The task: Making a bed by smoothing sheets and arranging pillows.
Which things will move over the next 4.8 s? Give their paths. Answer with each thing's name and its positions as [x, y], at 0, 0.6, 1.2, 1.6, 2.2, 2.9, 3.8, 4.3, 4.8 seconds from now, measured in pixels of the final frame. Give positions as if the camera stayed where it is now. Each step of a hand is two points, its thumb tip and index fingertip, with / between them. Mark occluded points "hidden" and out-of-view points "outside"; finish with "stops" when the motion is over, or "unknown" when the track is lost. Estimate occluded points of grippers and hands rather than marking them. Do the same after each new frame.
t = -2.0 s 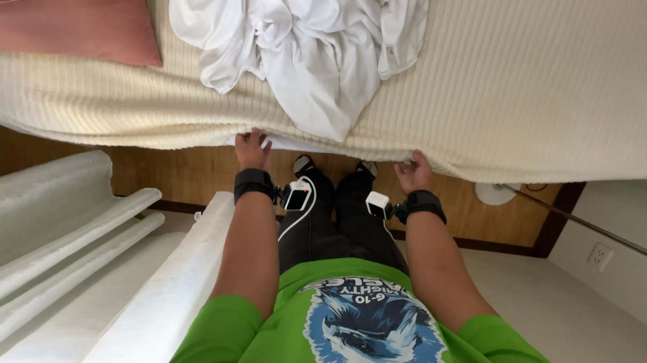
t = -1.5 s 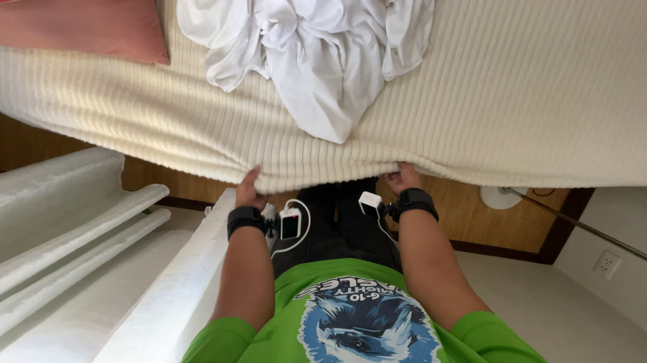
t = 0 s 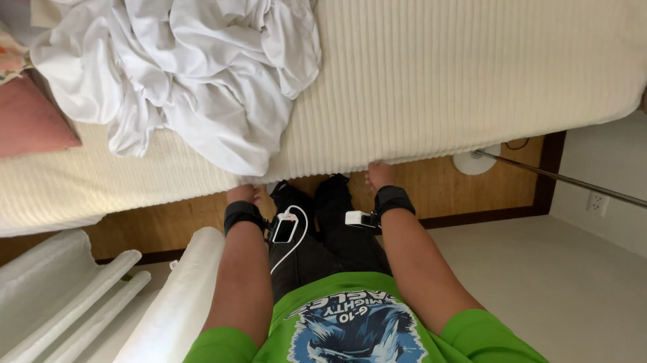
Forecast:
cream ribbed blanket: [404, 81] [400, 49] [400, 49] [400, 49] [400, 49] [400, 49] [54, 188] [36, 182] [40, 186]
left hand: [250, 183]/[253, 180] [300, 160]/[295, 159] [271, 189]/[268, 176] [119, 236]/[116, 225] [61, 259]/[59, 253] outside outside outside outside
right hand: [370, 164]/[367, 171] [402, 164]/[399, 165] [334, 162]/[335, 150] [216, 185]/[219, 171] [91, 212]/[99, 196] [43, 188]/[57, 176] [53, 227]/[54, 218] [4, 231]/[20, 229] [11, 230]/[23, 225]

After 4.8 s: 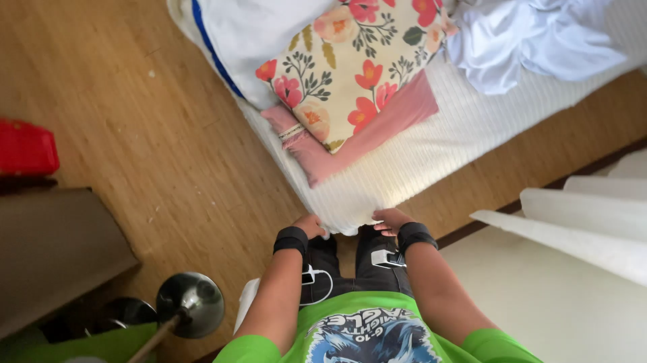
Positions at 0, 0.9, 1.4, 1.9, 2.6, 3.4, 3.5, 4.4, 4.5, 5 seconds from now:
cream ribbed blanket: [445, 136] outside stops
left hand: [325, 233]/[320, 228] [405, 199]/[412, 187] [388, 149]/[415, 141] [354, 211]/[387, 216] [96, 91]/[118, 85] outside outside outside outside outside
right hand: [373, 216]/[372, 214] [476, 225]/[489, 206] [423, 191]/[452, 181] [355, 285]/[399, 301] unknown

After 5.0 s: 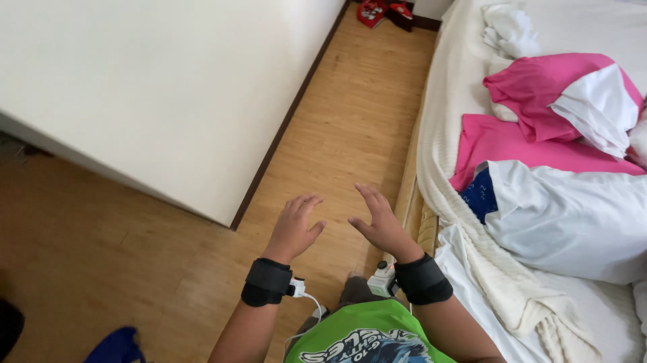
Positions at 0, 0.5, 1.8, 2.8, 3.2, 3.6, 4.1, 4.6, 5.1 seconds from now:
cream ribbed blanket: [465, 91] [465, 91] [465, 91] [465, 91] [465, 91] [465, 91] outside outside outside
left hand: [324, 223]/[320, 198] [351, 107]/[353, 88] outside outside outside outside outside outside outside
right hand: [351, 220]/[358, 184] [372, 103]/[385, 73] outside outside outside outside outside outside outside

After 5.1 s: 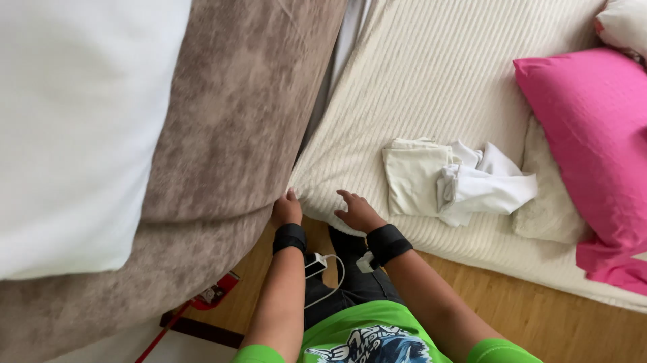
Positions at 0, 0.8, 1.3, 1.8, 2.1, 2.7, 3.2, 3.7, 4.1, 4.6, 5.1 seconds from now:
cream ribbed blanket: [445, 81] [423, 103] [423, 111] [423, 115] [419, 111] outside stops
left hand: [292, 188]/[281, 189] [279, 202]/[272, 201] [271, 195]/[263, 194] [320, 214]/[314, 209] [311, 214]/[307, 216] [318, 210]/[315, 204] [366, 243]/[369, 229] [454, 321]/[465, 312] outside outside outside
right hand: [336, 213]/[339, 190] [327, 205]/[329, 203] [325, 215]/[325, 215] [347, 221]/[357, 228] [349, 220]/[354, 227] [371, 217]/[367, 212] [432, 271]/[435, 255] [483, 352]/[500, 339] outside outside outside

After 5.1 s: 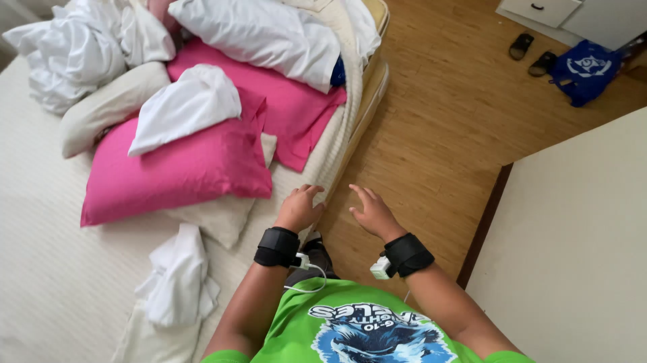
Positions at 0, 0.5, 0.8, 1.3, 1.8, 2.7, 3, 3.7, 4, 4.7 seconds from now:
cream ribbed blanket: [51, 222] [51, 222] [51, 222] [51, 222] [51, 222] [51, 222] [51, 222] [315, 16] outside outside
left hand: [323, 206]/[322, 189] [332, 123]/[332, 110] [357, 84]/[356, 73] [415, 37]/[412, 28] outside outside outside outside outside outside
right hand: [351, 210]/[351, 185] [356, 133]/[361, 109] [382, 92]/[386, 69] [432, 44]/[432, 21] outside outside outside outside outside outside

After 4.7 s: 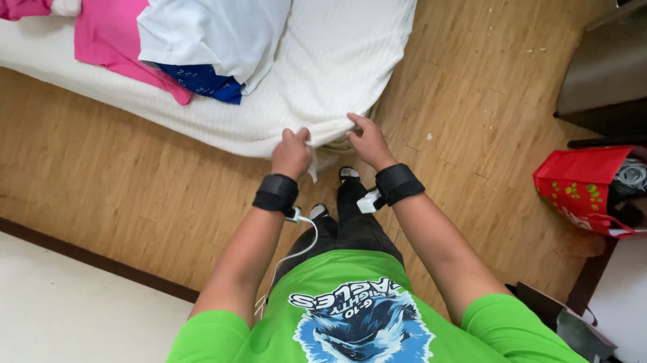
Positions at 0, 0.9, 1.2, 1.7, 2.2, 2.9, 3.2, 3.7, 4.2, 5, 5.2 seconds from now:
cream ribbed blanket: [323, 71] [292, 54] stops
white bed sheet: [361, 98] [361, 98] [321, 123] [322, 114] [318, 105] [315, 107] [329, 117] [325, 123] [319, 116] [324, 120] [326, 122]
left hand: [307, 143]/[308, 139] [309, 119]/[300, 104] [310, 131]/[302, 115] [303, 138]/[304, 140] [309, 136]/[308, 130] [326, 154]/[326, 144] [318, 172]/[317, 168] [318, 174]/[317, 173] [321, 176]/[311, 167] [320, 157]/[316, 157] [323, 153]/[320, 153]
right hand: [347, 132]/[349, 114] [343, 91]/[340, 79] [339, 106]/[331, 87] [345, 130]/[342, 122] [337, 138]/[337, 124] [350, 124]/[338, 129] [360, 153]/[357, 164] [357, 170]/[360, 179] [348, 169]/[350, 170] [359, 148]/[361, 149] [364, 153]/[367, 156]

